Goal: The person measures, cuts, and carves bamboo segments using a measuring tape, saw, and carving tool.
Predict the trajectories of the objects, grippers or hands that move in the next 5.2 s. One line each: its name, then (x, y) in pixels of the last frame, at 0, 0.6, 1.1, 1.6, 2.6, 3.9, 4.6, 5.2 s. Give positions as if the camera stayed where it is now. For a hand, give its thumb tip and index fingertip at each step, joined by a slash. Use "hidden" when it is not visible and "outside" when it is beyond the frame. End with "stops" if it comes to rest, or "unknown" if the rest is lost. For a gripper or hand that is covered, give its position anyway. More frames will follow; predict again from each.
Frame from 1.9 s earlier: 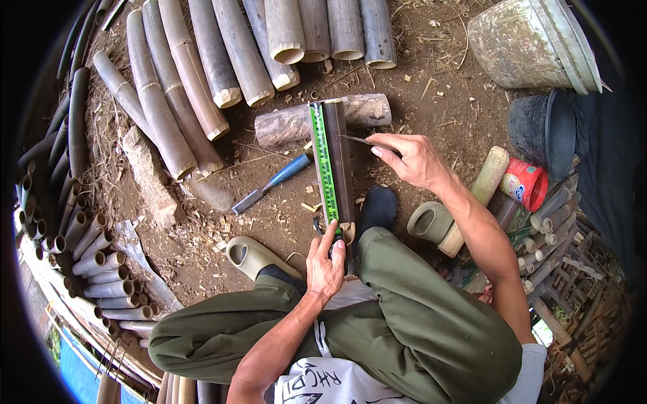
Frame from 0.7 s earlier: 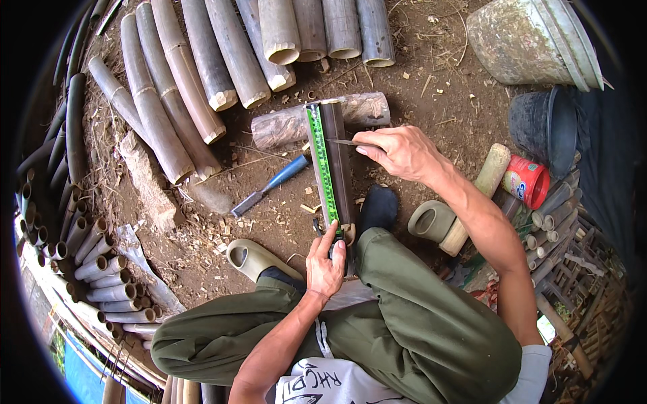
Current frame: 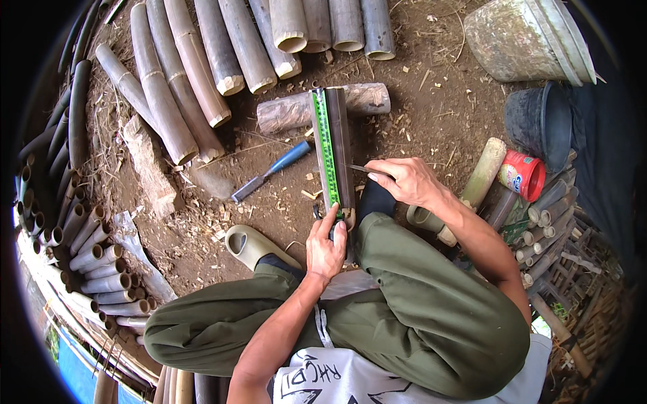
tape measure with green tape: (334, 197) (334, 196) (326, 203) (227, 158) (237, 158) stops
short curved carving knife: (372, 171) (366, 171) (446, 115) (441, 135) stops
long machete: hidden hidden hidden hidden hidden hidden (462, 235) (454, 205)
dark notched bamboo tube: (341, 160) (341, 160) (341, 160) (341, 160) (333, 161) (333, 135) stops
left hand: (340, 225)/(334, 206) (341, 225)/(334, 204) (325, 216)/(313, 205) (247, 157)/(216, 154) (345, 143)/(326, 125) (251, 131)/(237, 125) (264, 167)/(262, 150) (278, 170)/(277, 158)
right hand: (374, 177)/(372, 166) (369, 177)/(367, 166) (438, 132)/(451, 109) (424, 220)/(440, 195) (384, 154)/(387, 143) (438, 204)/(458, 185) (437, 252)/(448, 252) (531, 229)/(537, 228)

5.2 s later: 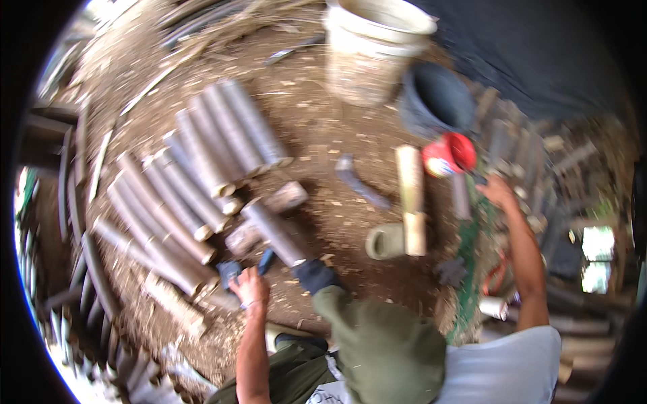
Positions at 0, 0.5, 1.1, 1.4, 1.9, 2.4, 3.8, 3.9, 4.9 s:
long machete: (404, 226) (357, 207) (285, 223) (286, 223) (286, 223) (286, 223) (286, 223) (286, 223) (315, 163)
gray-brown bamboo segment: (203, 151) (203, 151) (203, 151) (201, 151) (272, 104) (277, 114) stops
dark gray bamboo segment: (177, 199) (177, 199) (177, 199) (177, 199) (177, 199) (171, 201) (213, 262) (217, 260) (192, 278)
light gray bamboo segment: (192, 192) (192, 192) (192, 192) (180, 179) (183, 188) stops
left hand: (261, 278)/(256, 270) (236, 241)/(219, 232) (217, 226)/(191, 214) (205, 224)/(196, 220) (229, 215)/(211, 227) (198, 241)/(188, 235) (226, 255)/(200, 256) (230, 253)/(203, 254) (221, 308)/(166, 299)
right hand: (480, 188)/(486, 182) (372, 243)/(378, 224) (291, 218)/(287, 193) (232, 191)/(212, 173) (300, 138)/(291, 115) (270, 178)/(252, 159) (313, 246)/(313, 216) (320, 242)/(323, 213) (347, 199)/(340, 190)

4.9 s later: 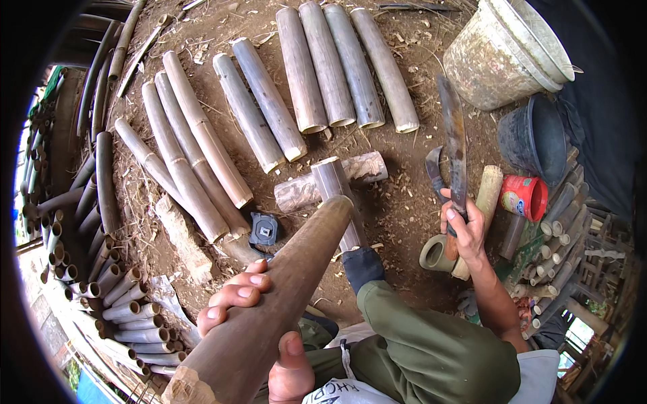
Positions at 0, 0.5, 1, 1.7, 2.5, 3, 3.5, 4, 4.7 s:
long machete: (456, 167) (431, 214) (447, 192) (325, 163) (157, 181) (256, 172) (290, 197) (285, 201) (286, 200)
pale green bamboo mallet: (485, 207) (485, 207) (485, 207) (485, 207) (491, 202) (477, 216) (536, 191) (460, 174) (368, 181)
dark gray bamboo segment: (273, 303) (280, 317) (260, 315) (230, 124) stops
left hand: (302, 341)/(208, 303) (316, 337)/(222, 306) (307, 274)/(231, 246) (351, 189)/(343, 186) (191, 215)/(189, 208) (246, 203)/(233, 207) (277, 205)/(254, 205) (270, 211)/(246, 217) (277, 208)/(252, 211)
right hand: (449, 209)/(443, 194) (443, 208)/(448, 203) (467, 195)/(472, 190) (360, 230)/(394, 172) (466, 223)/(487, 217) (471, 215)/(488, 210) (517, 255)/(515, 198) (454, 249)/(458, 158) (395, 213)/(390, 150)

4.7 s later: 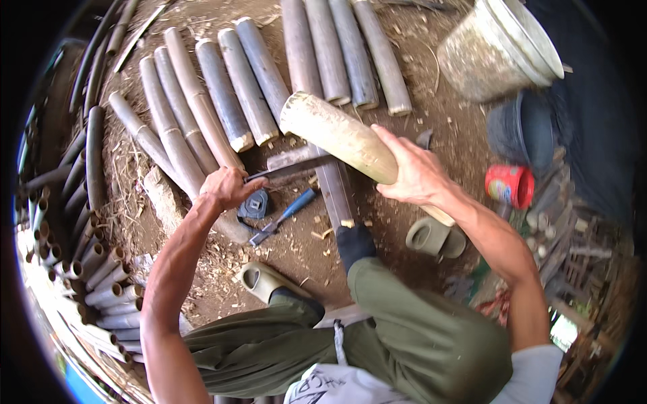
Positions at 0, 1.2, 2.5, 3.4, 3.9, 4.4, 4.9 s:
long machete: (275, 173) (285, 151) (289, 214) (285, 208) (287, 204) (278, 203) (297, 210)
pale green bamboo mallet: (359, 148) (461, 107) (368, 257) (381, 210) (379, 291) (388, 182) (380, 243)
left hand: (266, 181)/(240, 186) (263, 157)/(228, 158) (261, 230)/(256, 224) (259, 223)/(251, 218) (261, 222)/(252, 218) (259, 216)/(252, 212) (278, 234)/(263, 225)
right hand: (383, 183)/(379, 123) (444, 159)/(465, 102) (396, 220)/(379, 207) (409, 226)/(378, 201) (394, 247)/(376, 244) (414, 201)/(395, 177) (423, 242)/(403, 201)

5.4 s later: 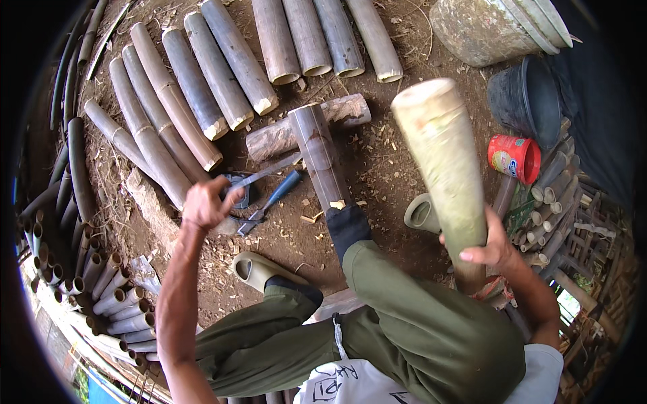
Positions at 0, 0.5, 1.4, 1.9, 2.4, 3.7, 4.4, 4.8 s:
long machete: (258, 175) (265, 185) (256, 147) (258, 153) (254, 152) (271, 186) (239, 118) (261, 150)
pale green bamboo mallet: (450, 182) (451, 130) (450, 110) (357, 127) (411, 72) (355, 225) (360, 230) (391, 114)
left hand: (243, 190)/(225, 193) (243, 197)/(225, 193) (237, 161)/(214, 163) (238, 163)/(216, 169) (239, 164)/(216, 165) (245, 208)/(234, 197) (233, 161)/(222, 176) (241, 163)/(217, 171)
right hand: (464, 252)/(452, 195) (479, 203)/(458, 155) (461, 207)/(452, 131) (381, 166)/(381, 95) (374, 126)/(405, 53) (389, 187)/(364, 171) (408, 225)/(369, 187) (416, 178)/(428, 94)

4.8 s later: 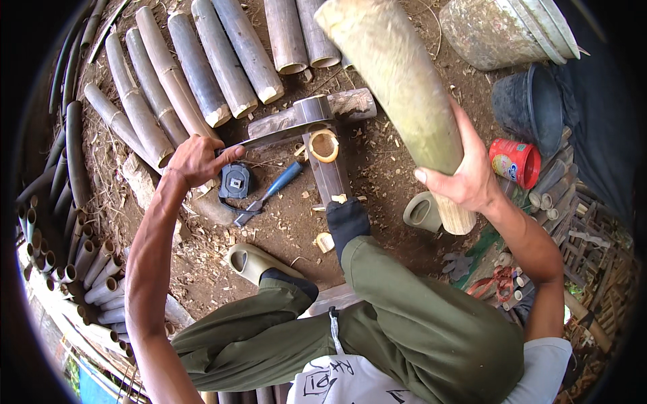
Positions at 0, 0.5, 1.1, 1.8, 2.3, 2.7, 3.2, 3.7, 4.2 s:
short curved carving knife: (429, 110) (429, 110) (429, 110) (429, 110) (429, 110) (429, 110) (426, 120) (348, 147) (318, 151)
long machete: (265, 138) (263, 146) (261, 141) (258, 142) (268, 147) (257, 183) (184, 91) (185, 101) (185, 101)
pale green bamboo mallet: (412, 106) (380, 97) (378, 104) (351, 119) (345, 111) (411, 162) (390, 226) stops
left hand: (243, 151)/(218, 158) (245, 160)/(218, 165) (240, 154)/(218, 156) (245, 154)/(218, 161) (251, 156)/(219, 165) (234, 185)/(221, 177) (192, 114)/(173, 110) (359, 165)/(393, 166) (335, 179)/(331, 202)
right hand: (424, 174)/(439, 93) (391, 163)/(416, 92) (388, 160)/(415, 86) (382, 165)/(374, 103) (384, 162)/(370, 102) (405, 202)/(433, 153) (421, 138)/(433, 124) (391, 180)/(379, 162) (332, 214)/(338, 196)

